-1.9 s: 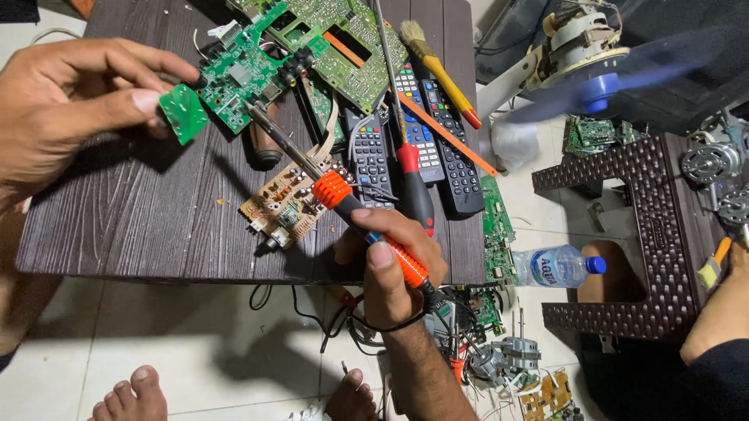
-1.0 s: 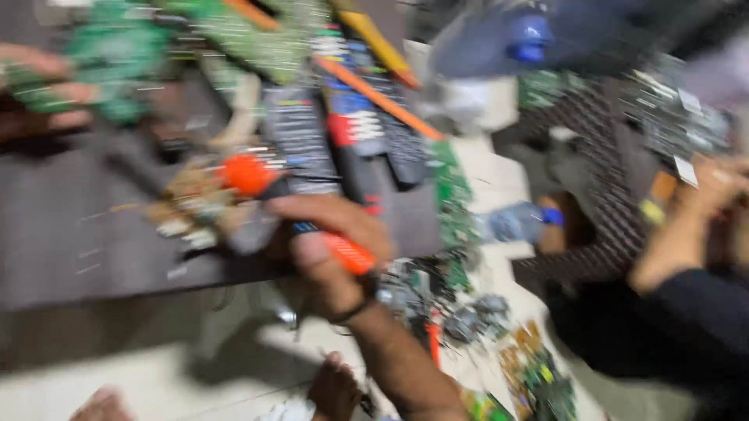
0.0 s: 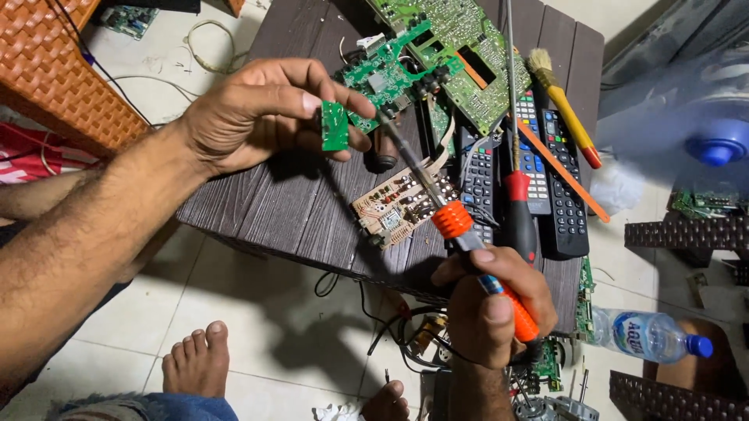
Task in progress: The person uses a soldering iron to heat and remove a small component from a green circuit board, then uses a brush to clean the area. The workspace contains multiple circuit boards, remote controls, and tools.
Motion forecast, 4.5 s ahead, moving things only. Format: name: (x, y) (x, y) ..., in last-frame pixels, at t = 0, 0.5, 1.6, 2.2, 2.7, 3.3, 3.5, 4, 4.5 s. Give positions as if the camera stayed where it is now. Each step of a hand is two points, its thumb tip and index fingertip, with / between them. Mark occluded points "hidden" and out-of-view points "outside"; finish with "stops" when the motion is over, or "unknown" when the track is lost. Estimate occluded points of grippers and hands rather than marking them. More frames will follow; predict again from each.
orange and black soldering iron: (454, 222) (521, 202) (406, 217) (394, 214) (401, 215) (402, 210) stops
left hand: (317, 113)/(333, 103) (335, 129)/(333, 127) (319, 125)/(320, 123) (320, 127)/(321, 120) (321, 128)/(322, 124) (326, 128)/(322, 127) stops
right hand: (498, 302)/(481, 261) (528, 301)/(536, 251) (440, 293)/(422, 255) (422, 283)/(406, 247) (433, 279)/(412, 250) (428, 270)/(413, 243) stops

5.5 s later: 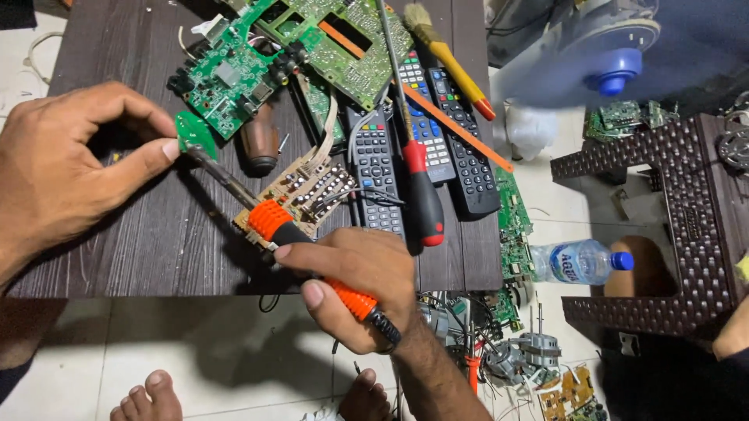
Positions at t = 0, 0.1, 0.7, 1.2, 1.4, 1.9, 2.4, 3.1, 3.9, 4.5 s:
orange and black soldering iron: (272, 221) (270, 224) (345, 171) (340, 172) (339, 173) (339, 173) (338, 174) (337, 177) (334, 176) (323, 194)
small green circuit board: (195, 134) (200, 139) (190, 143) (193, 143) (194, 143) (203, 151) (204, 150) (203, 151) (208, 145) (196, 141)
left hand: (177, 143)/(169, 135) (179, 145)/(168, 135) (176, 147)/(169, 141) (186, 151)/(178, 147) (186, 150)/(182, 148) (186, 164)/(183, 162) (187, 161)/(186, 159) (183, 157)/(180, 142) (189, 147)/(191, 147) (174, 148)/(177, 139)
right hand: (311, 282)/(285, 259) (312, 284)/(284, 261) (371, 250)/(358, 207) (368, 251)/(352, 207) (366, 250)/(351, 208) (366, 251)/(350, 206) (366, 253)/(351, 207) (364, 255)/(348, 210) (363, 255)/(348, 210) (351, 276)/(342, 229)

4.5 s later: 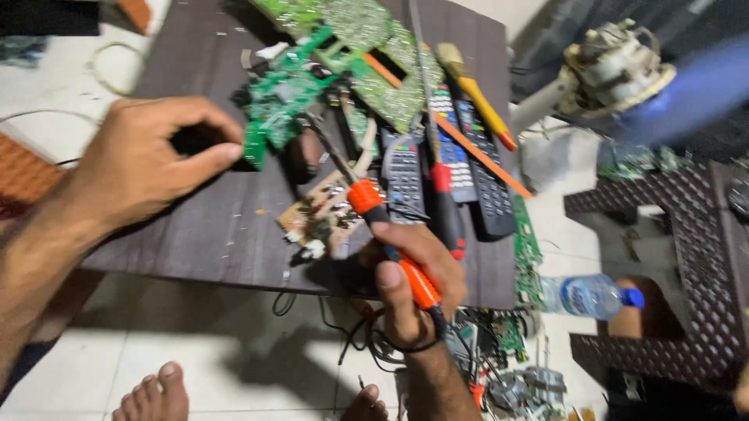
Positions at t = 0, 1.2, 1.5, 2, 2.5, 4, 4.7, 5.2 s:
orange and black soldering iron: (367, 198) (318, 229) stops
right hand: (387, 270)/(379, 231) (343, 281)/(329, 261) (344, 284)/(328, 263) (348, 284)/(332, 263) (344, 284)/(328, 263) (340, 276)/(323, 258) stops

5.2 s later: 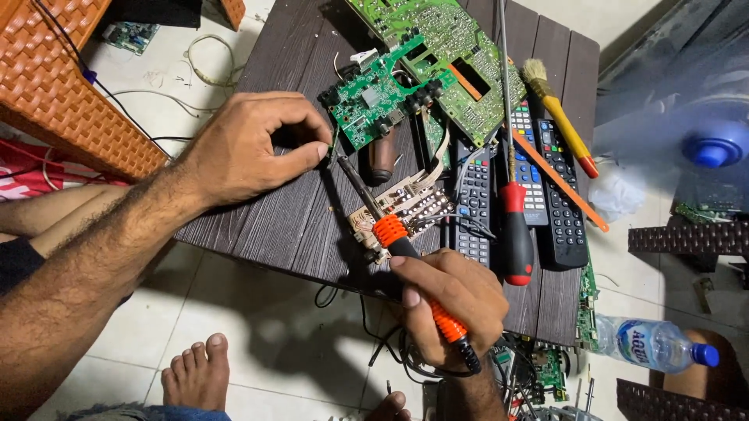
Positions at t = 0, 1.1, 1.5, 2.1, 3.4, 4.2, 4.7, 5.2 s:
left hand: (325, 145)/(325, 146) (332, 144)/(325, 147) (332, 143)/(329, 141) (332, 141)/(327, 139) (335, 138)/(326, 139) (343, 145)/(336, 145) (338, 140)/(334, 142) (327, 140)/(325, 147)
right hand: (412, 283)/(396, 265) (415, 285)/(400, 262) (415, 287)/(395, 264) (421, 280)/(399, 258) (420, 281)/(399, 259) (429, 289)/(410, 268) (426, 283)/(409, 263) (426, 283)/(409, 263)

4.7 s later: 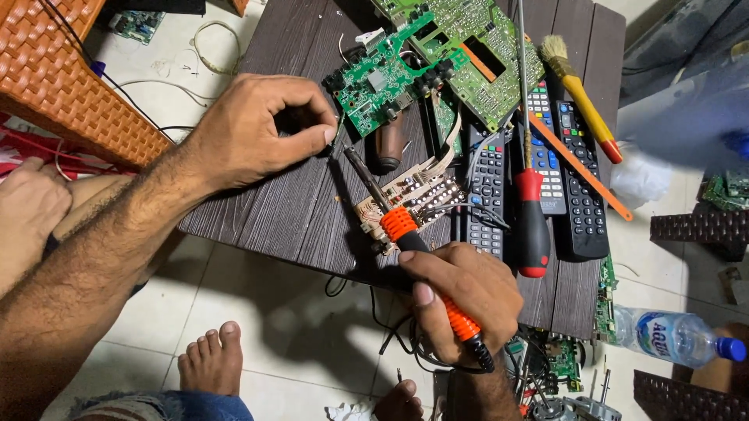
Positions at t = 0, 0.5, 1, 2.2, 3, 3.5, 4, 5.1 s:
orange and black soldering iron: (400, 225) (401, 224) (398, 221) (398, 224) (399, 225) (401, 226) (404, 229) (435, 218)
small green circuit board: (337, 136) (336, 134) (336, 133) (338, 135) (338, 135) (338, 135) (351, 141) (321, 116)
left hand: (334, 130)/(329, 132) (322, 130)/(320, 138) (327, 128)/(318, 138) (330, 130)/(315, 140) (332, 132)/(317, 142) (331, 132)/(316, 142) (343, 147)/(331, 153) (310, 108)/(306, 113)
right hand: (423, 282)/(406, 260) (423, 282)/(406, 260) (419, 280)/(403, 255) (422, 283)/(405, 258) (421, 284)/(404, 260) (422, 287)/(405, 262) (426, 285)/(410, 263) (452, 281)/(433, 254)

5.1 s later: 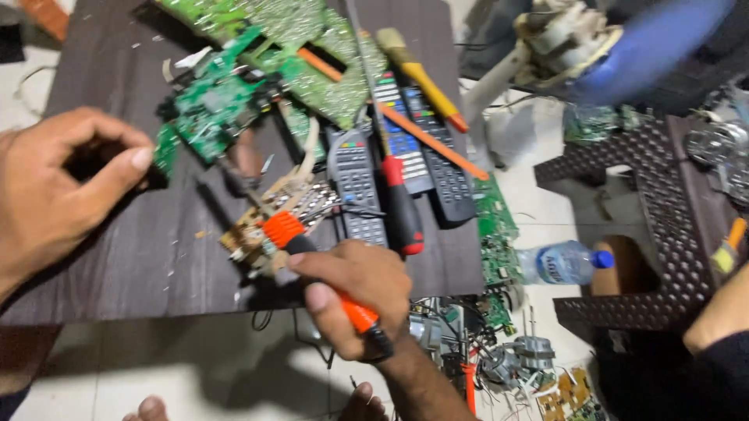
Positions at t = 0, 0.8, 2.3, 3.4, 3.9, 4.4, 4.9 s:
orange and black soldering iron: (286, 232) (296, 228) stops
small green circuit board: (165, 153) (158, 164) (168, 163) (168, 138) (161, 137) (157, 157) (150, 149)
left hand: (148, 148)/(146, 154) (148, 170)/(134, 150) (160, 164)/(155, 145) (159, 129)/(151, 125) (146, 126)/(149, 120) (151, 142)/(152, 140) (147, 138)/(147, 131)
right hand: (315, 288)/(295, 267) (325, 286)/(304, 262) (330, 284)/(311, 255) stops

